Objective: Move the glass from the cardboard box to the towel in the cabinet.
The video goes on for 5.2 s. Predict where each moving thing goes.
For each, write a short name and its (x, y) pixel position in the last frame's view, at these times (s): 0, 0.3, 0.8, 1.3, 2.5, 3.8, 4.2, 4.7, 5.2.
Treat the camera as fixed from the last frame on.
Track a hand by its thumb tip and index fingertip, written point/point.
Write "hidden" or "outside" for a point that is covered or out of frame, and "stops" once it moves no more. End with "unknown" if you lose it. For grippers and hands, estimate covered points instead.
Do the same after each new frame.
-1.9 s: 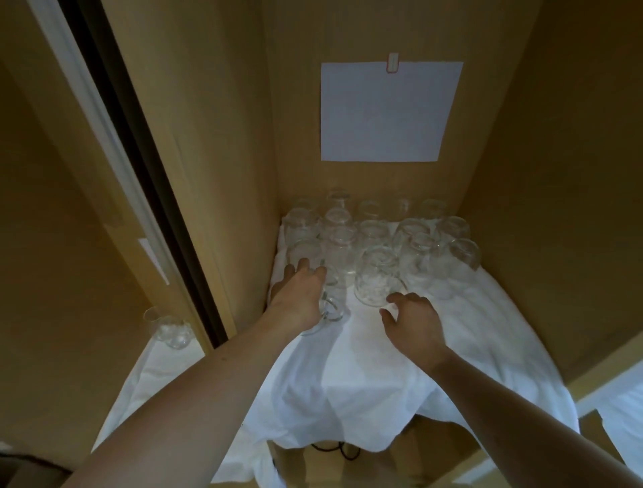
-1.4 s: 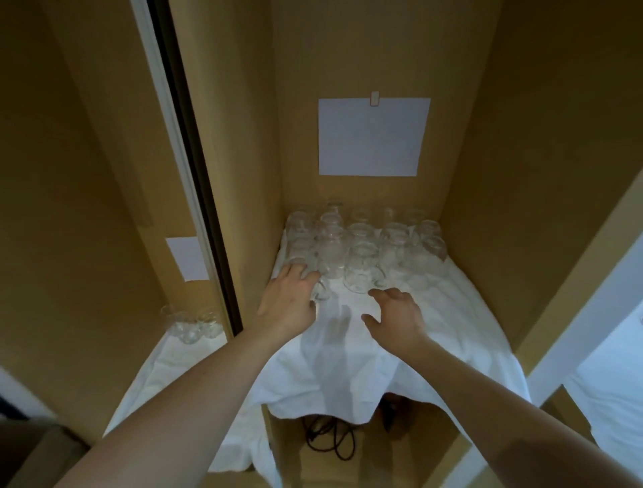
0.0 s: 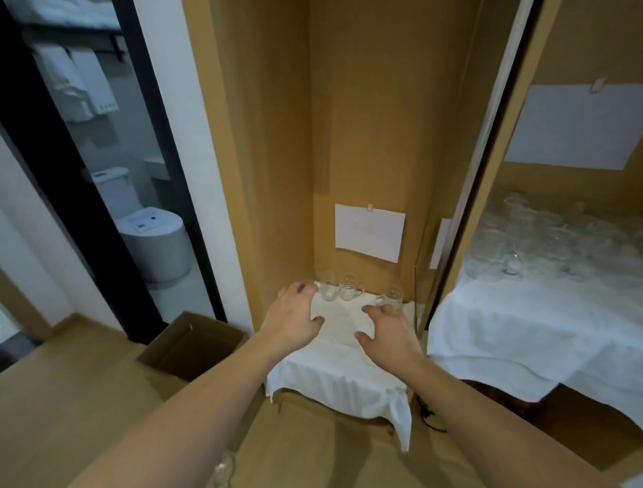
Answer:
tall clear glass tumbler: (330, 288) (330, 288) (330, 288) (330, 288) (326, 289) (321, 219) (299, 193) (315, 202) (391, 240)
dimpled glass mug with handle: (351, 287) (351, 287) (351, 287) (351, 287) (347, 287) (355, 222) (345, 201) (364, 212) (455, 259)
left hand: (324, 315)/(315, 286) (308, 311)/(301, 286) (306, 275)/(298, 259) (326, 259)/(319, 250) (337, 284)/(322, 276) (328, 208)/(315, 203) (303, 161)/(299, 159) (320, 163)/(316, 164) (414, 191)/(395, 191)
right hand: (356, 328)/(364, 304) (340, 330)/(350, 309) (322, 286)/(331, 274) (341, 263)/(350, 258) (351, 295)/(359, 292) (356, 224)/(353, 232) (355, 201)/(347, 215) (382, 213)/(375, 232) (484, 262)/(485, 293)

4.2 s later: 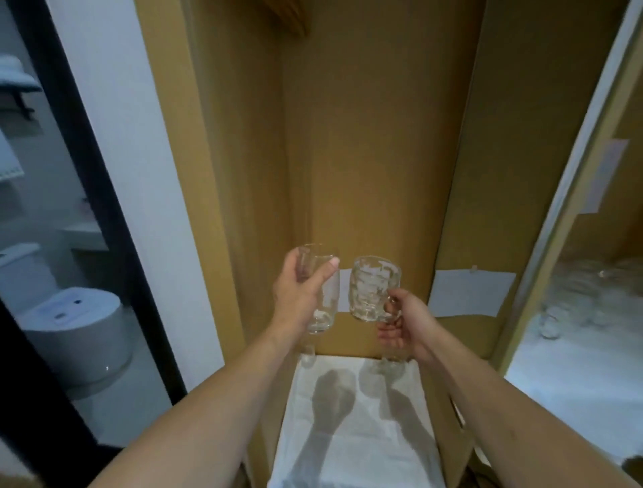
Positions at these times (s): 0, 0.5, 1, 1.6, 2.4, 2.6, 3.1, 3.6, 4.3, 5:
tall clear glass tumbler: (318, 289) (365, 317) (512, 376) outside (618, 337) (616, 333) (629, 324) (628, 326) (623, 333) (607, 308)
dimpled glass mug with handle: (374, 289) (429, 318) (598, 390) outside outside outside outside outside outside outside
left hand: (338, 259)/(318, 250) (394, 279)/(371, 271) (580, 330)/(506, 308) outside outside/(607, 298) outside/(609, 300) outside/(621, 307) outside/(621, 308) outside/(609, 324) (631, 338)/(614, 297)
right hand: (390, 291)/(386, 311) (460, 322)/(466, 355) outside outside outside outside outside outside outside outside

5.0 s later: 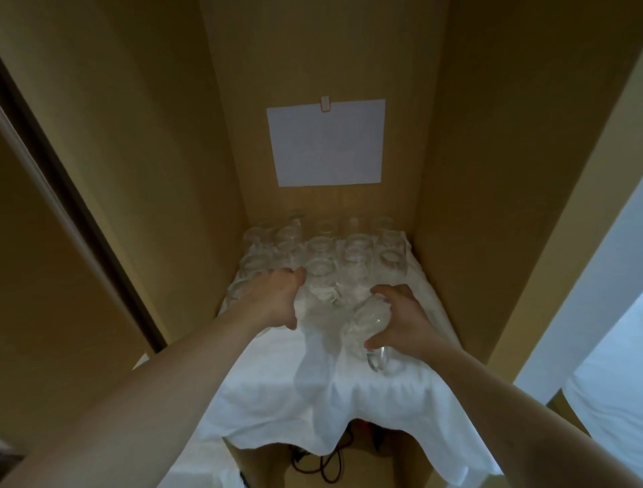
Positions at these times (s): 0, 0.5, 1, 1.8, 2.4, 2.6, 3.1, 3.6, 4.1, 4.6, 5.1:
dimpled glass mug with handle: (370, 324) (327, 312) (327, 315) (331, 310) (331, 310) (331, 310) (331, 310) (331, 310) hidden hidden hidden
left hand: (295, 325)/(299, 281) (287, 296)/(311, 279) (286, 302)/(306, 273) (296, 312)/(282, 266) (245, 373)/(228, 323) (210, 383)/(198, 332) (61, 429)/(51, 369) outside (7, 397)/outside (72, 346)/(64, 321) (99, 339)/(89, 322)
right hand: (364, 348)/(369, 290) (328, 336)/(322, 281) (326, 330)/(315, 279) (312, 334)/(313, 274) (274, 375)/(274, 310) (240, 388)/(239, 322) (85, 444)/(99, 366) outside/(18, 403) (16, 413)/(51, 357) (80, 365)/(112, 333) (108, 354)/(139, 331)

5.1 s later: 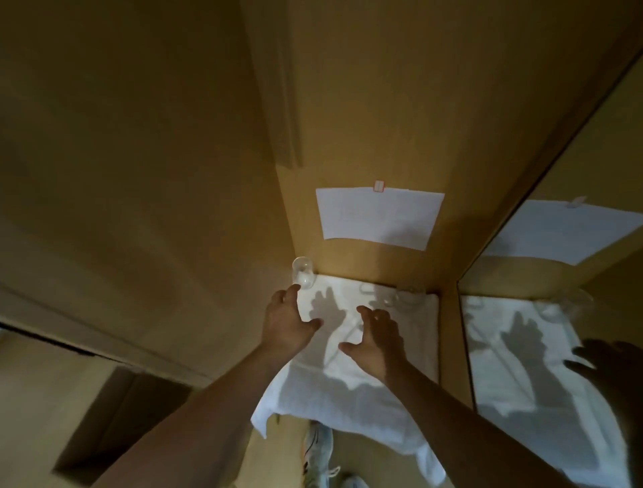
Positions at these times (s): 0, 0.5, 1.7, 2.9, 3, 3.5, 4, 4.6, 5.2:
tall clear glass tumbler: (303, 272) (303, 272) (330, 285) (348, 288) (342, 278) (329, 220) (283, 151) (213, 211) outside
dimpled glass mug with handle: (409, 299) (409, 299) (409, 299) (383, 300) (381, 290) (382, 224) (392, 145) (390, 223) outside
left hand: (323, 317)/(295, 284) (313, 284)/(295, 265) (333, 291)/(330, 273) (360, 298)/(345, 271) (357, 288)/(342, 261) (350, 232)/(311, 197) (321, 139)/(248, 96) (208, 245)/(76, 59) unknown
right hand: (338, 340)/(359, 306) (319, 301)/(341, 279) (365, 308)/(385, 304) (389, 306)/(384, 313) (388, 299)/(384, 305) (390, 233)/(389, 245) (418, 145)/(408, 180) (446, 224)/(415, 289) outside

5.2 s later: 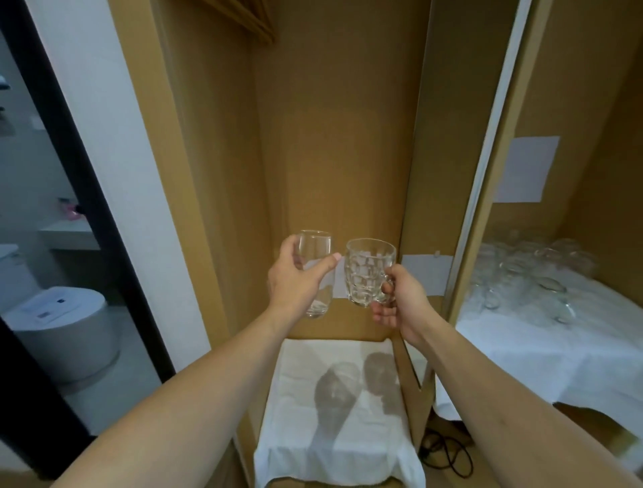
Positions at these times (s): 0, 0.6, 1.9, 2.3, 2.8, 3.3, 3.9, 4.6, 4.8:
tall clear glass tumbler: (314, 273) (486, 329) (589, 278) (589, 273) (587, 281) (592, 284) (630, 255) outside outside
dimpled glass mug with handle: (369, 272) (547, 332) (642, 302) (617, 307) (580, 302) (574, 301) (578, 306) stops
left hand: (339, 253)/(303, 233) (531, 306)/(453, 270) (627, 262)/(570, 245) (622, 257)/(569, 242) (619, 265)/(558, 253) (622, 271)/(562, 259) outside/(611, 230) (626, 269)/(599, 253) (604, 273)/(583, 258)
right hand: (388, 268)/(381, 285) (586, 335)/(594, 366) outside outside/(642, 318) (633, 328)/(619, 325) (627, 324)/(613, 321) (636, 267)/(612, 278) outside outside

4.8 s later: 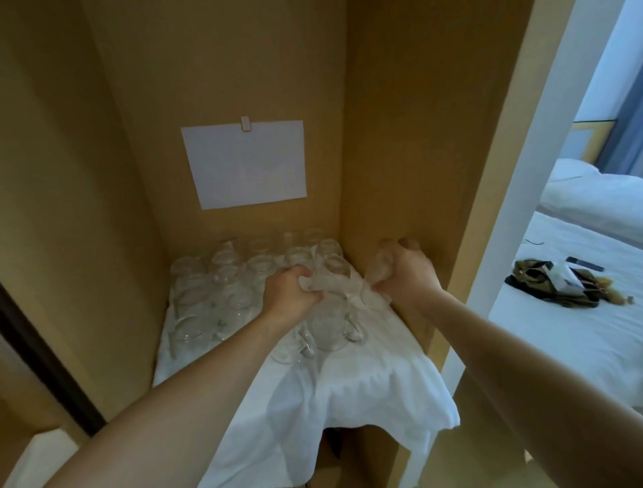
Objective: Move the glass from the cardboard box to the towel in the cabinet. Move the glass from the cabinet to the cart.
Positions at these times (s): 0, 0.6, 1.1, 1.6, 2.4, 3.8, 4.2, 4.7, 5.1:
tall clear glass tumbler: (383, 270) (359, 290) (363, 288) hidden hidden hidden hidden (358, 291) (358, 291)
patterned glass mug with handle: hidden hidden hidden hidden hidden (190, 246) (189, 207) (219, 176) (279, 211)
smooth clear glass tumbler: hidden (229, 239) (229, 239) (229, 239) (229, 239) (226, 230) (231, 189) (301, 165) (385, 195)
left hand: (328, 291)/(312, 274) (323, 292)/(308, 274) (330, 283)/(315, 264) (298, 280)/(284, 256) (218, 248)/(203, 232) (208, 235)/(195, 238) (201, 199)/(174, 187) (207, 167)/(202, 179) (264, 206)/(276, 210)
right hand: (373, 290)/(377, 250) (355, 313)/(350, 272) (360, 310)/(356, 259) (326, 302)/(325, 249) (252, 254)/(249, 220) (222, 240)/(219, 230) (229, 207)/(228, 182) (282, 171)/(317, 146) (370, 212)/(433, 191)

